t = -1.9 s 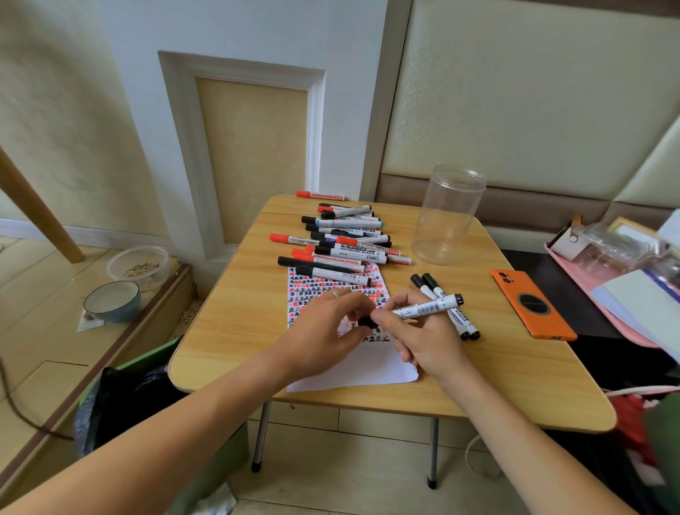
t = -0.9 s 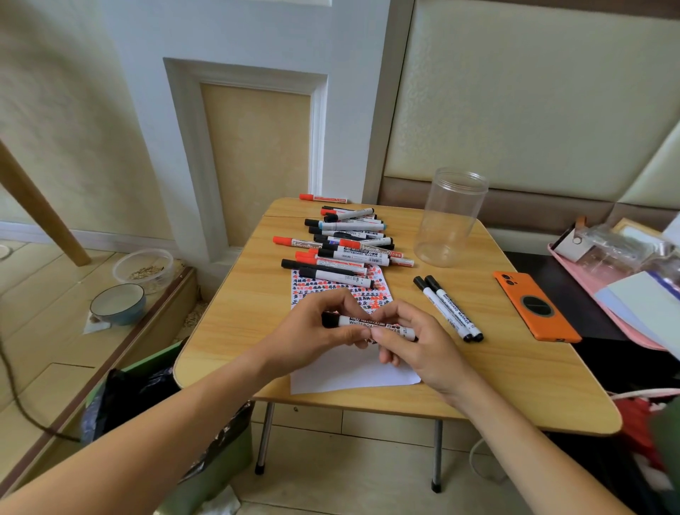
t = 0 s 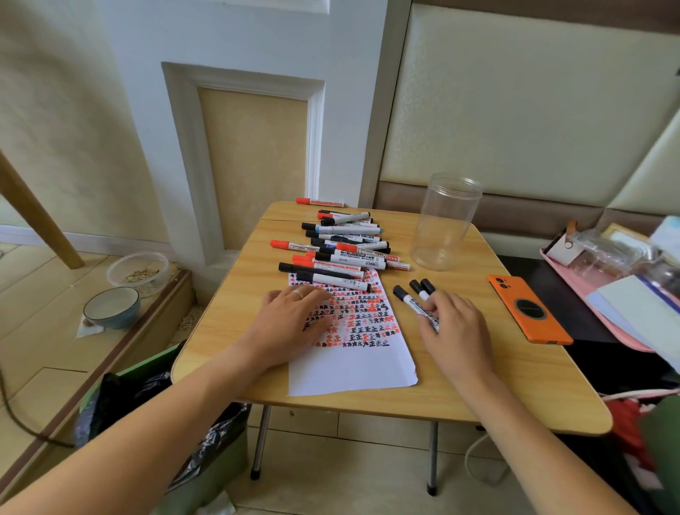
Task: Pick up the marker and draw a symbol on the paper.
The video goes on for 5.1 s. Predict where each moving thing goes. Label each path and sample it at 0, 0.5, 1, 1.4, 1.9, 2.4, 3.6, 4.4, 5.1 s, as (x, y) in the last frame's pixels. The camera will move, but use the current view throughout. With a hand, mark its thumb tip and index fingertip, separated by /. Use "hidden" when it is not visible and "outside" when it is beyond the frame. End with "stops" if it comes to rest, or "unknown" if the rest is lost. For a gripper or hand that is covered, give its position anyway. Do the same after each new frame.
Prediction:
white marker with black printed label: (423, 312) (416, 299) stops
white marker with black end: (336, 281) (335, 281) (337, 293) (361, 314) (358, 324) (360, 303) (424, 304) (422, 317) (422, 318)
black marker cap: (304, 276) (304, 276) (307, 286) (341, 308) hidden hidden hidden hidden hidden
left hand: (332, 314)/(331, 293) (334, 315)/(333, 297) (303, 288)/(301, 264) (344, 305)/(348, 312) (353, 310)/(344, 332) (354, 301)/(343, 318) (382, 351)/(382, 308) (389, 356)/(385, 309) (389, 356)/(387, 309)
right hand: (423, 317)/(429, 313) (372, 286)/(367, 278) (361, 299)/(360, 294) (355, 321)/(355, 313) (356, 329)/(357, 324) (361, 316)/(362, 314) (400, 311)/(401, 312) (390, 323)/(400, 328) (390, 324)/(399, 331)

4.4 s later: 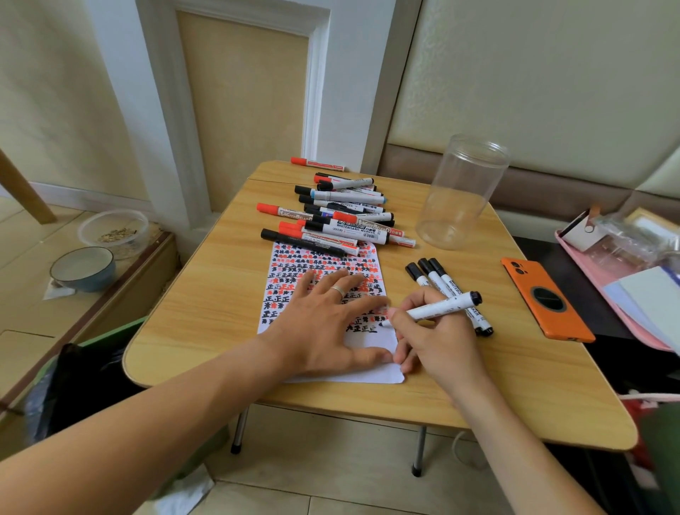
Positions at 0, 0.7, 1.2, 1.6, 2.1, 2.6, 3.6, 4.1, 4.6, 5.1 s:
white marker with black end: (433, 310) (435, 311) (436, 310) (433, 311) (435, 312) (435, 309) (391, 308) (364, 305) (351, 304) (331, 298)
black marker cap: hidden hidden hidden hidden hidden (325, 298) (346, 307) (311, 298) (304, 301) hidden
left hand: (388, 350)/(386, 293) (387, 350)/(387, 293) (387, 349)/(387, 292) (387, 348)/(386, 293) (382, 332)/(385, 287) (330, 303)/(339, 285) (355, 315)/(363, 303) (342, 307)/(341, 300) (343, 311)/(345, 305) (324, 306)/(326, 295)
right hand: (390, 310)/(402, 317) (390, 311)/(400, 320) (394, 311)/(403, 320) (390, 311)/(401, 320) (394, 314)/(404, 322) (395, 314)/(403, 320) (410, 291)/(367, 305) (374, 306)/(370, 303) (361, 298)/(362, 307) (332, 296)/(337, 288)

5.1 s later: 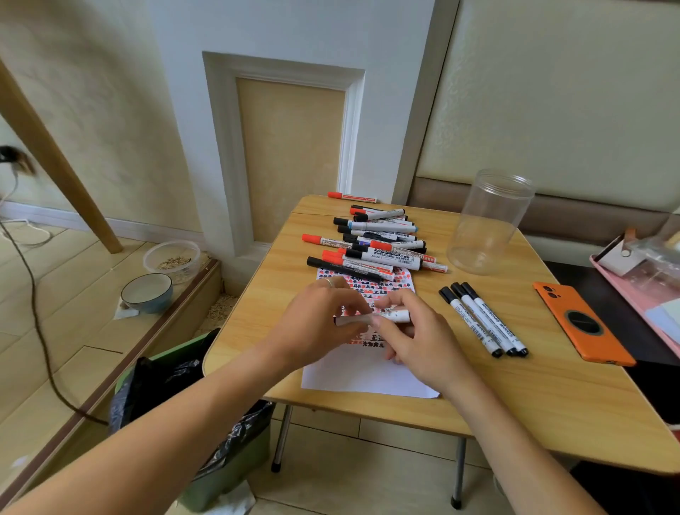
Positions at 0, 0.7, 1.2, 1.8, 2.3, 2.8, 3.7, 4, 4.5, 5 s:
white marker with black end: (374, 317) (204, 291) (197, 408) hidden hidden hidden hidden hidden hidden hidden
all-black marker: (348, 271) (348, 271) (348, 271) (348, 271) (349, 284) (371, 318) (391, 311) (401, 306) (414, 294) (413, 277)
black marker cap: (317, 262) (317, 262) (317, 262) (317, 262) (318, 283) (325, 290) (340, 303) (339, 301) (334, 287) (333, 287)
left hand: (367, 324)/(369, 315) (197, 295)/(201, 292) (196, 356)/(194, 347) (310, 279)/(317, 251) (322, 282)/(323, 273) (362, 304)/(349, 326) (346, 305)/(349, 299) (343, 306)/(348, 294) (342, 312)/(334, 270) (343, 325)/(348, 283)
right hand: (375, 316)/(379, 308) (352, 323)/(344, 295) (345, 323)/(342, 299) (349, 325)/(344, 298) (352, 323)/(356, 304) (364, 324)/(364, 318) (366, 327)/(381, 300) (378, 323)/(392, 291) (420, 296)/(403, 270) (398, 294)/(389, 271)

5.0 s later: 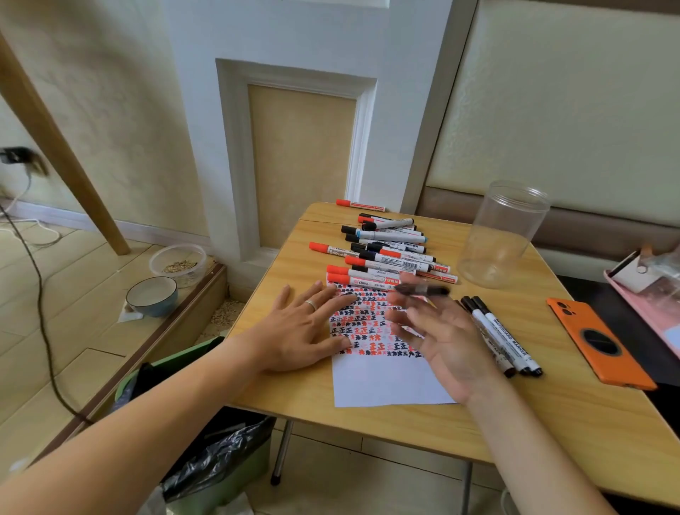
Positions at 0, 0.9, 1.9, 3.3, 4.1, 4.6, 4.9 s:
all-black marker: (423, 290) (393, 332) (467, 323) (470, 335) stops
left hand: (350, 337)/(356, 294) (338, 332)/(354, 304) (344, 330)/(346, 306) (346, 335)/(346, 303) stops
right hand: (408, 308)/(399, 284) (353, 335)/(365, 342) (423, 322)/(433, 331) (423, 333)/(438, 350) (423, 336)/(437, 349) stops

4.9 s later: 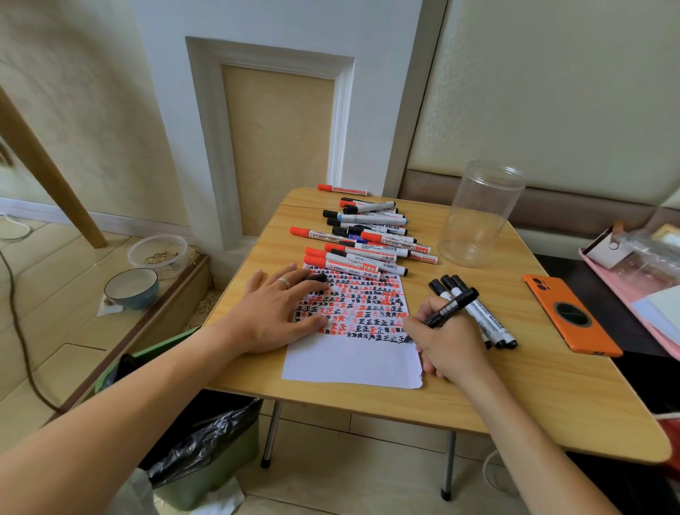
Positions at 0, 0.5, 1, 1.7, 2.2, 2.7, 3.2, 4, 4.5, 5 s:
all-black marker: (446, 312) (445, 305) (413, 299) (394, 307) (363, 304) (382, 298) (390, 296) (387, 308) (412, 302) (449, 303)
black marker cap: (318, 278) (322, 284) (347, 293) (347, 306) (327, 297) (337, 295) (341, 293) (336, 299) (387, 285) (433, 287)
left hand: (327, 315)/(329, 281) (330, 284)/(329, 291) (344, 285)/(343, 296) (356, 302)/(359, 299) (360, 304)/(359, 294) (368, 296)/(368, 297) (368, 292)/(369, 297) (365, 304)/(358, 294) (328, 300)/(335, 280) (333, 302)/(337, 286)
right hand: (404, 317)/(420, 328) (402, 297)/(407, 300) (386, 293)/(392, 299) (364, 314)/(368, 306) (385, 296)/(381, 303) (383, 307)/(383, 295) (385, 299)/(386, 295) (375, 316)/(379, 310) (415, 314)/(423, 317) (451, 316)/(460, 310)

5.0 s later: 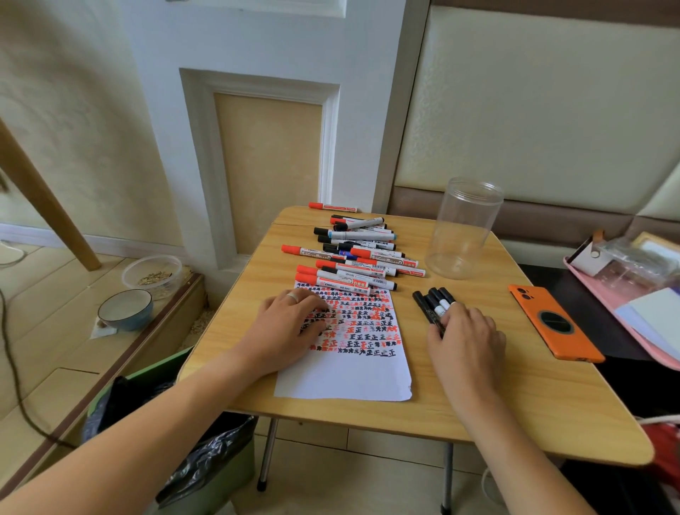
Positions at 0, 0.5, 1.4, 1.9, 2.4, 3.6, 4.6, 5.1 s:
all-black marker: (431, 315) (441, 328) (441, 328) (441, 328) (441, 328) (441, 328) (441, 328) hidden
red and white marker: (336, 286) (336, 286) (342, 303) (368, 322) (362, 320) (371, 319) (396, 310) (414, 314)
red marker cap: (306, 278) (306, 278) (309, 298) (349, 319) (346, 316) (338, 312) (329, 299) (324, 292)
left hand: (324, 318)/(328, 302) (300, 311)/(323, 287) (301, 303)/(312, 277) (348, 312)/(341, 324) (344, 310)/(342, 319) (348, 310)/(348, 309) (350, 329)/(357, 319) (368, 354)/(373, 311)
right hand: (439, 327)/(447, 321) (383, 295)/(381, 298) (364, 303)/(363, 298) (359, 327)/(360, 317) (346, 326)/(352, 317) (348, 324)/(377, 320) (399, 307)/(391, 315) (418, 306)/(404, 297)

